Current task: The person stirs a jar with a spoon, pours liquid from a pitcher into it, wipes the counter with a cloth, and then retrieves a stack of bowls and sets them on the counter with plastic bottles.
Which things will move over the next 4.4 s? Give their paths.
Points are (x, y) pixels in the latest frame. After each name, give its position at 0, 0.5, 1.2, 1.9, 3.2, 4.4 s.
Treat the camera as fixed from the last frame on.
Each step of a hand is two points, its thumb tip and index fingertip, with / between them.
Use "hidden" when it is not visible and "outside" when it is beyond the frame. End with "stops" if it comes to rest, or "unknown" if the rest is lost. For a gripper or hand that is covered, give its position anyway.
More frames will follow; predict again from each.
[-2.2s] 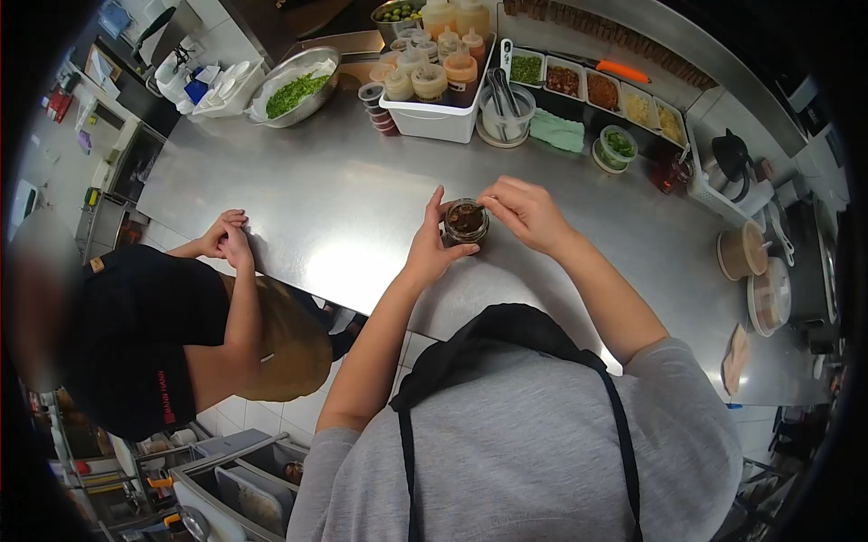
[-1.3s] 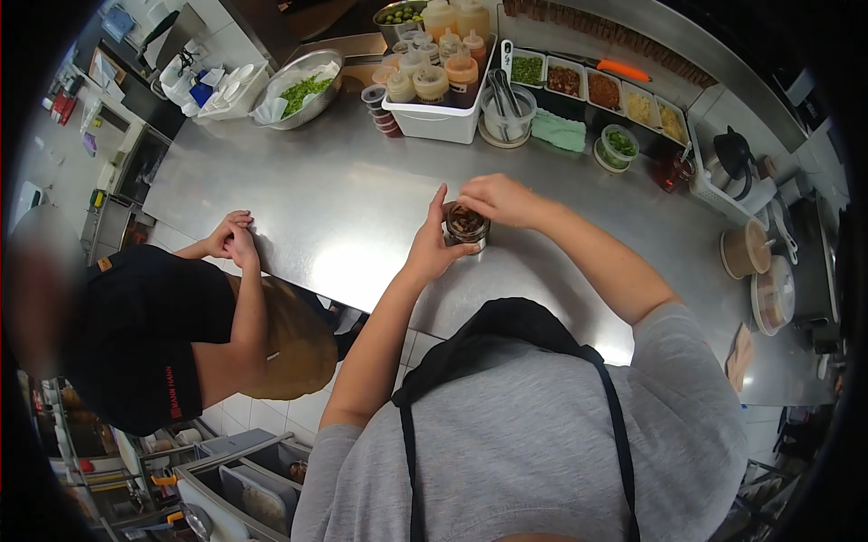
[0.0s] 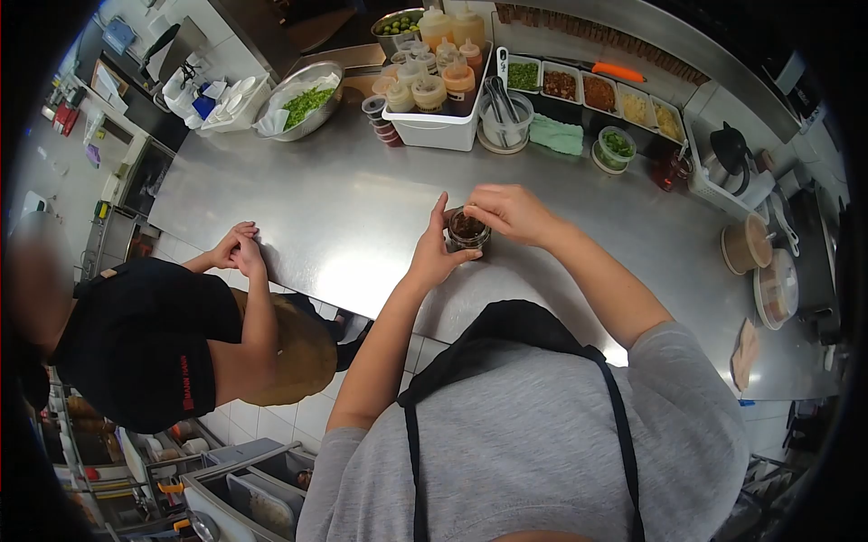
right hand: (470, 213)/(472, 211) (472, 207)/(479, 215) (477, 206)/(479, 205) (467, 209)/(469, 207) (475, 194)/(482, 194) (471, 213)/(475, 221)

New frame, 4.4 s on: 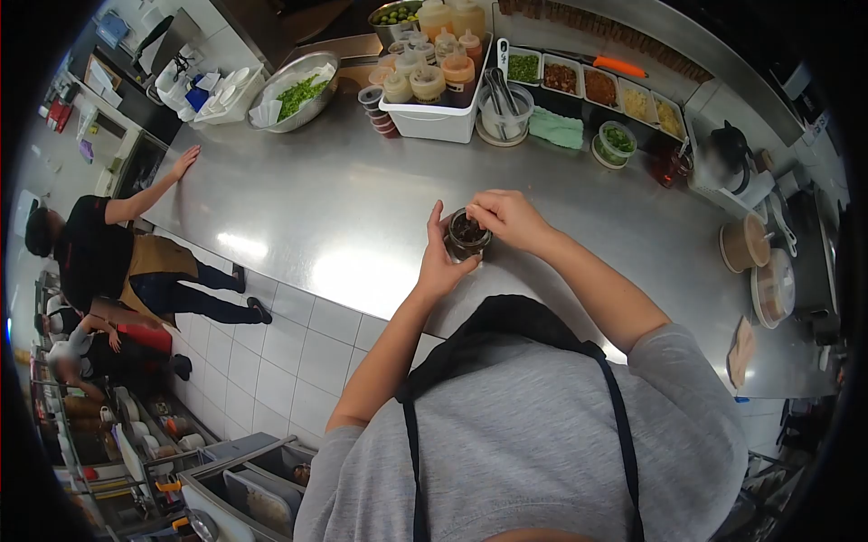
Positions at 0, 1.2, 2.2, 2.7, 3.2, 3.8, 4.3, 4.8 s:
metal spoon: (472, 221) (482, 222) (492, 206) stops
steel pitcher with black lid and handle: (726, 154) (726, 154) (726, 154) (728, 152) (760, 170) (703, 259) (595, 246) (539, 233)
left hand: (487, 263)/(442, 206) (484, 262)/(440, 213) (493, 260)/(443, 214) (503, 250)/(449, 214) (499, 250)/(449, 214) (489, 265)/(434, 224) (330, 347)/(300, 351) (389, 383)/(370, 378)
right hand: (471, 207)/(474, 215) (481, 211)/(486, 223) (731, 158)/(752, 161) (741, 153)/(752, 138) (783, 176)/(798, 173) (727, 240)/(733, 220) (582, 197)/(569, 174) (508, 195)/(489, 179)

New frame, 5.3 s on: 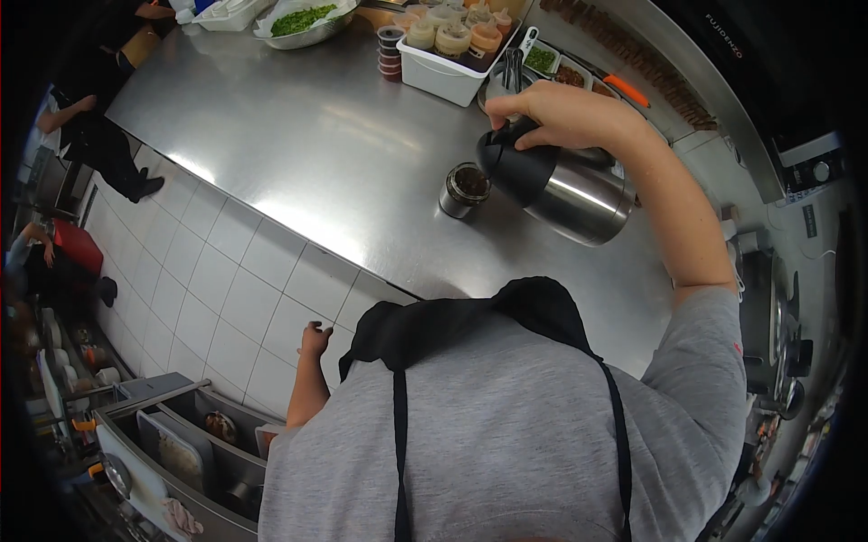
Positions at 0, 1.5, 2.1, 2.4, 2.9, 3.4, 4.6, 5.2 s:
small glass jar of dark sauce: (464, 191) (464, 191) (475, 201) stops
metal spoon: (489, 163) (489, 163) (496, 193) (490, 197) (512, 187) (499, 193) (494, 192) (488, 195)
steel pitcher with black lid and handle: (553, 183) (638, 199) stops
left hand: (331, 328)/(318, 321) (464, 214)/(434, 147) (495, 229)/(459, 158) (496, 233)/(463, 160) stops
right hand: (524, 147)/(507, 127) (589, 187)/(601, 149) (505, 195)/(501, 192) (495, 195)/(497, 191) (524, 174)/(521, 177) (507, 192)/(508, 192) (500, 186)/(503, 187) (491, 195)/(495, 192)

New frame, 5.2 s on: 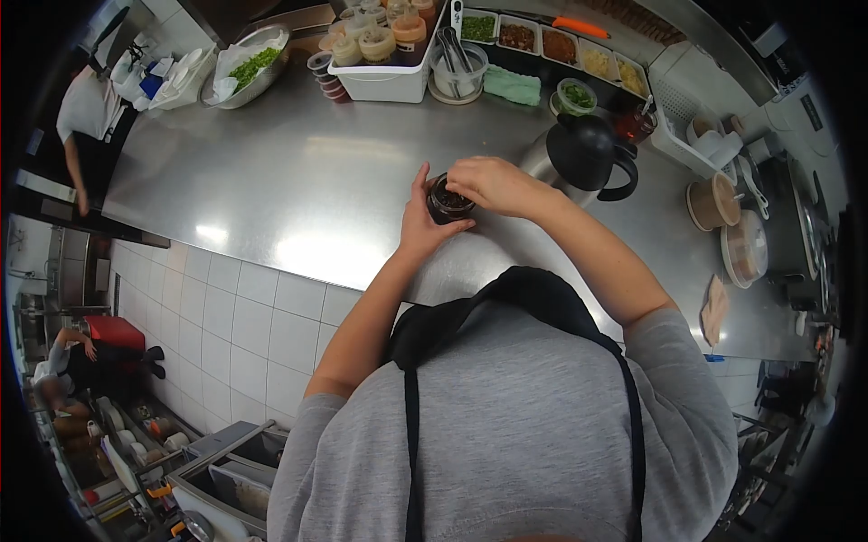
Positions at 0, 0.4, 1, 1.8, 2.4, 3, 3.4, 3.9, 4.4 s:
metal spoon: (449, 191) (454, 185) (456, 190) (453, 188) (456, 184) (457, 186) (455, 184) (460, 182) (464, 182)
right hand: (451, 190)/(457, 185) (457, 178)/(462, 176) (461, 184)/(466, 185) (456, 175)/(459, 182) (459, 181)/(465, 178) (462, 180)/(466, 180) stops

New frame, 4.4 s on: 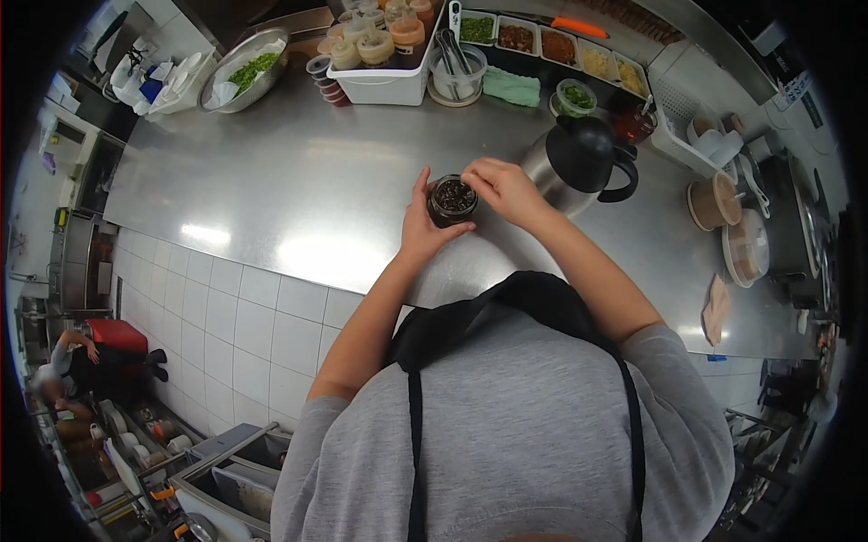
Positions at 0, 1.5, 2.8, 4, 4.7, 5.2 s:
metal spoon: (464, 186) hidden (468, 162) stops
steel pitcher with black lid and handle: (574, 163) (547, 203) (535, 197) (715, 120) (701, 107) (712, 98)
left hand: (474, 229)/(425, 168) (376, 234)/(329, 213) (384, 237)/(353, 210) (390, 234)/(363, 209) (678, 176)/(685, 163) (684, 140)/(673, 139)
right hand: (466, 181)/(466, 176) (532, 171)/(515, 153) (545, 173)/(516, 142) (742, 104)/(757, 99) (728, 91)/(748, 91) (727, 92)/(746, 95)

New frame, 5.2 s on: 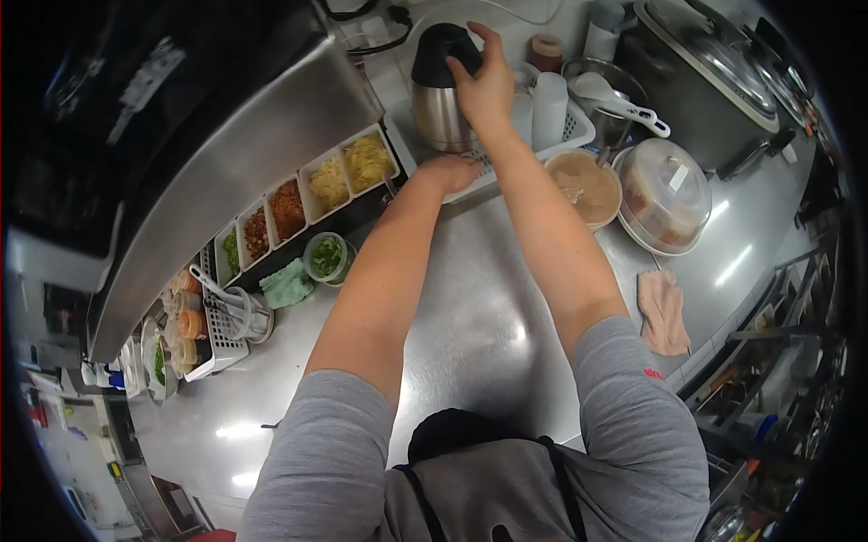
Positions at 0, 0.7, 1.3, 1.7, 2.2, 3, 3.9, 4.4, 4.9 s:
metal spoon: (269, 425) (269, 425) (269, 425) (269, 425) (277, 451) (279, 441) (274, 448) (271, 451) (272, 442)
steel pitcher with black lid and handle: (445, 89) (436, 105) (446, 124) stops
left hand: (476, 165)/(472, 167) (439, 162)/(436, 170) (340, 424)/(338, 360) (211, 503)/(167, 472) (315, 464)/(253, 436) (309, 450)/(255, 426) (310, 448)/(259, 421) stops
right hand: (447, 58)/(474, 25) (436, 93)/(456, 64) (436, 188)/(463, 152) (285, 416)/(277, 401) (276, 462)/(276, 455) (271, 447)/(276, 442) (281, 451)/(281, 449) (262, 456)/(268, 450) (260, 441)/(264, 437)

